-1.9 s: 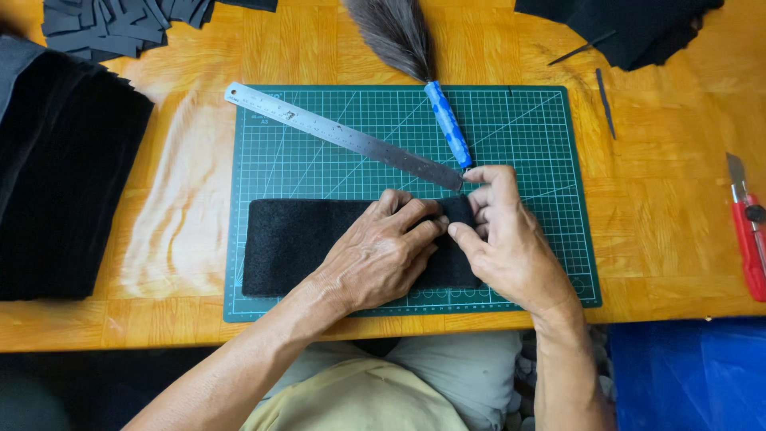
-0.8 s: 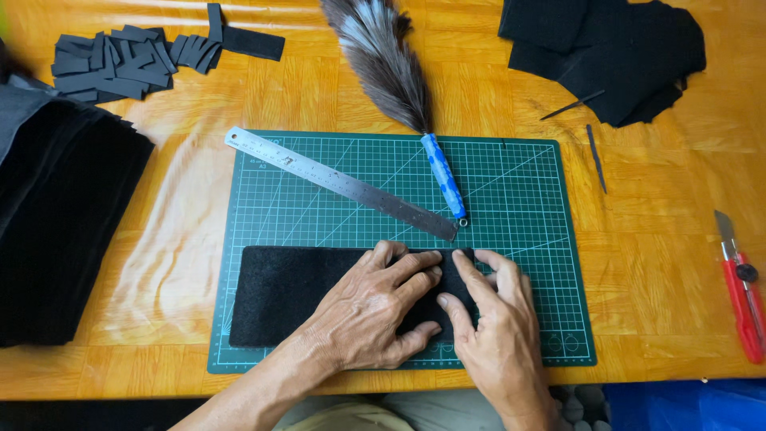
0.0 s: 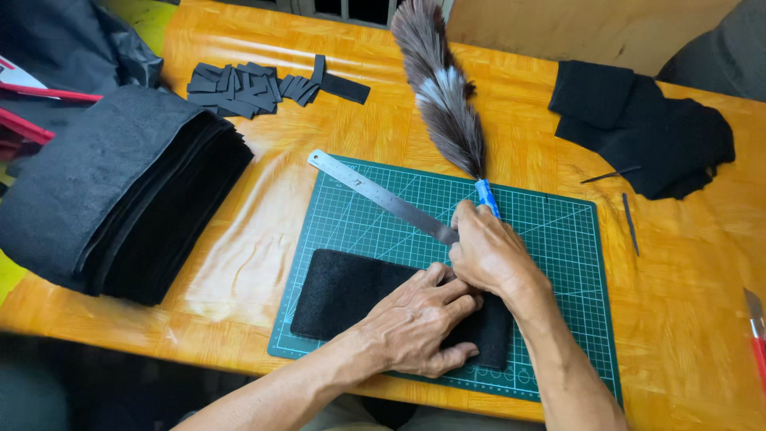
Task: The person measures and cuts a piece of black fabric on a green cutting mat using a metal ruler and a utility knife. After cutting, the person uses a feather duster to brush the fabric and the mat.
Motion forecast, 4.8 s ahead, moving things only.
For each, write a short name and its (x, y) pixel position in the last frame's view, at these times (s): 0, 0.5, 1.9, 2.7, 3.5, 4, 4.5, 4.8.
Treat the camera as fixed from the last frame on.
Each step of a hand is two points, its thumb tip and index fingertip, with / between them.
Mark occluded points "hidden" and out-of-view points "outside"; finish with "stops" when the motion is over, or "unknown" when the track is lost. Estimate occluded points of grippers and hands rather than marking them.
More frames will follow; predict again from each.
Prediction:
metal ruler: (389, 201) (477, 221) (469, 307) stops
left hand: (472, 353)/(475, 305) (477, 351)/(480, 303) (475, 324)/(465, 307) (478, 315)/(474, 303) (478, 324)/(473, 302) stops
right hand: (465, 242)/(460, 229) (518, 297)/(515, 287) (484, 302)/(497, 279) (463, 347)/(488, 301) stops

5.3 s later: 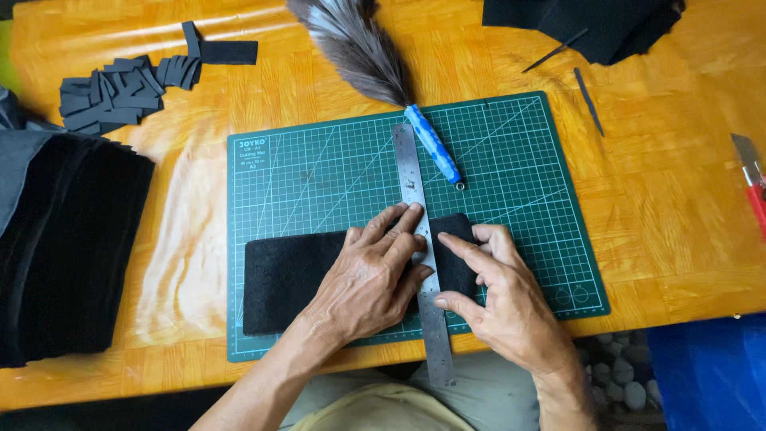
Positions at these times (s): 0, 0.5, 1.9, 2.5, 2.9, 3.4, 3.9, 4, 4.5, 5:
left hand: (427, 270)/(417, 250) (427, 268)/(417, 250) (430, 287)/(422, 251) (430, 287)/(421, 249) (428, 287)/(421, 250) (430, 318)/(420, 252) stops
right hand: (436, 303)/(439, 234) (448, 291)/(437, 259) (442, 306)/(441, 256) (435, 332)/(439, 255) stops

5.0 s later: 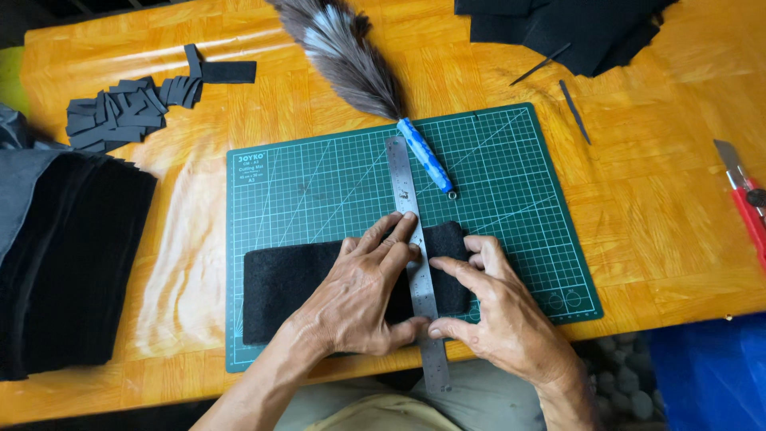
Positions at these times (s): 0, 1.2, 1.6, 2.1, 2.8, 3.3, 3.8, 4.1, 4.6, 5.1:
feather duster with blue handle: (360, 73) (360, 73) (360, 73) (360, 73) (360, 73) (360, 73) (360, 73) (337, 48) (278, 51) (292, 55)
right hand: (432, 334)/(432, 264) (446, 315)/(434, 262) (446, 315)/(434, 260) (436, 374)/(430, 258) (435, 373)/(429, 259) (434, 375)/(430, 263) (438, 216)/(456, 188) (440, 140)/(445, 138) (415, 148)/(418, 127) (433, 256)/(420, 222)

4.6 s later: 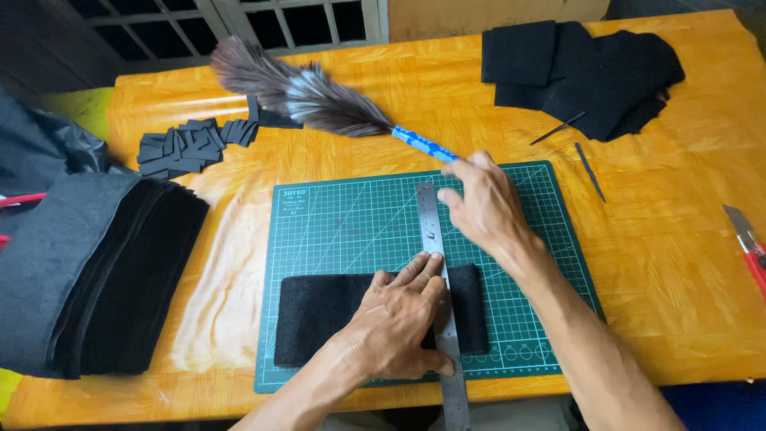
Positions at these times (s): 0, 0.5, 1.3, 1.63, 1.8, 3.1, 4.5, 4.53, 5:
right hand: (444, 194)/(448, 176) (458, 293)/(447, 261) (468, 364)/(465, 321) (450, 383)/(462, 324) stops

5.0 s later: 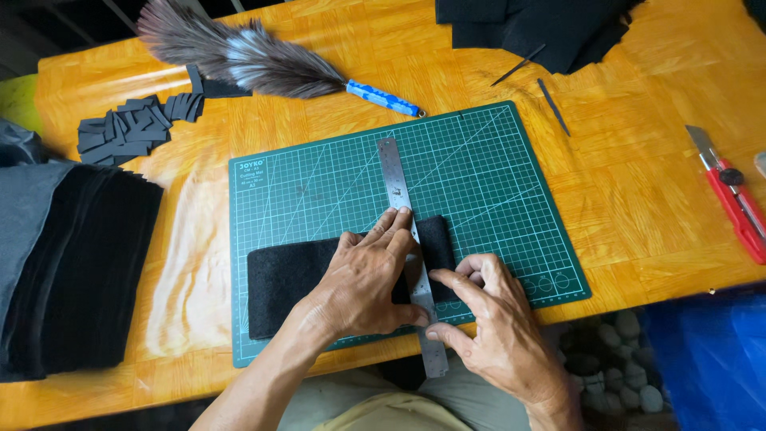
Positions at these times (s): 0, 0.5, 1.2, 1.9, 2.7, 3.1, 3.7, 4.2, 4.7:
right hand: (428, 334)/(430, 278) (428, 335)/(431, 279) (428, 335)/(431, 280) (427, 334)/(432, 277) (427, 335)/(432, 278) (428, 376)/(432, 279) (429, 337)/(432, 277) (423, 264)/(430, 229) (426, 250)/(428, 204)

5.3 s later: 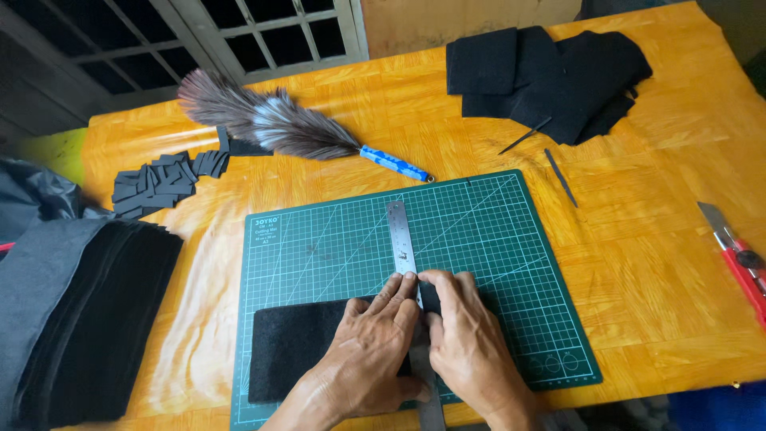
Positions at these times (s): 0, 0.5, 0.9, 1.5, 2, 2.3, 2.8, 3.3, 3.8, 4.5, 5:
left hand: (417, 397)/(411, 316) (422, 400)/(414, 306) (423, 397)/(412, 306) (421, 396)/(412, 306) (398, 303)/(403, 286) (402, 257)/(401, 237) (406, 262)/(399, 238) (405, 287)/(406, 278) (417, 365)/(407, 300) (421, 387)/(403, 307) (427, 393)/(408, 304)
right hand: (432, 313)/(420, 278) (424, 333)/(417, 296) (429, 381)/(413, 300) (431, 410)/(414, 295) (431, 410)/(409, 286) (433, 409)/(409, 294) (434, 408)/(408, 290) (436, 408)/(409, 292) (430, 408)/(413, 287) (431, 406)/(414, 293) (431, 410)/(416, 294)

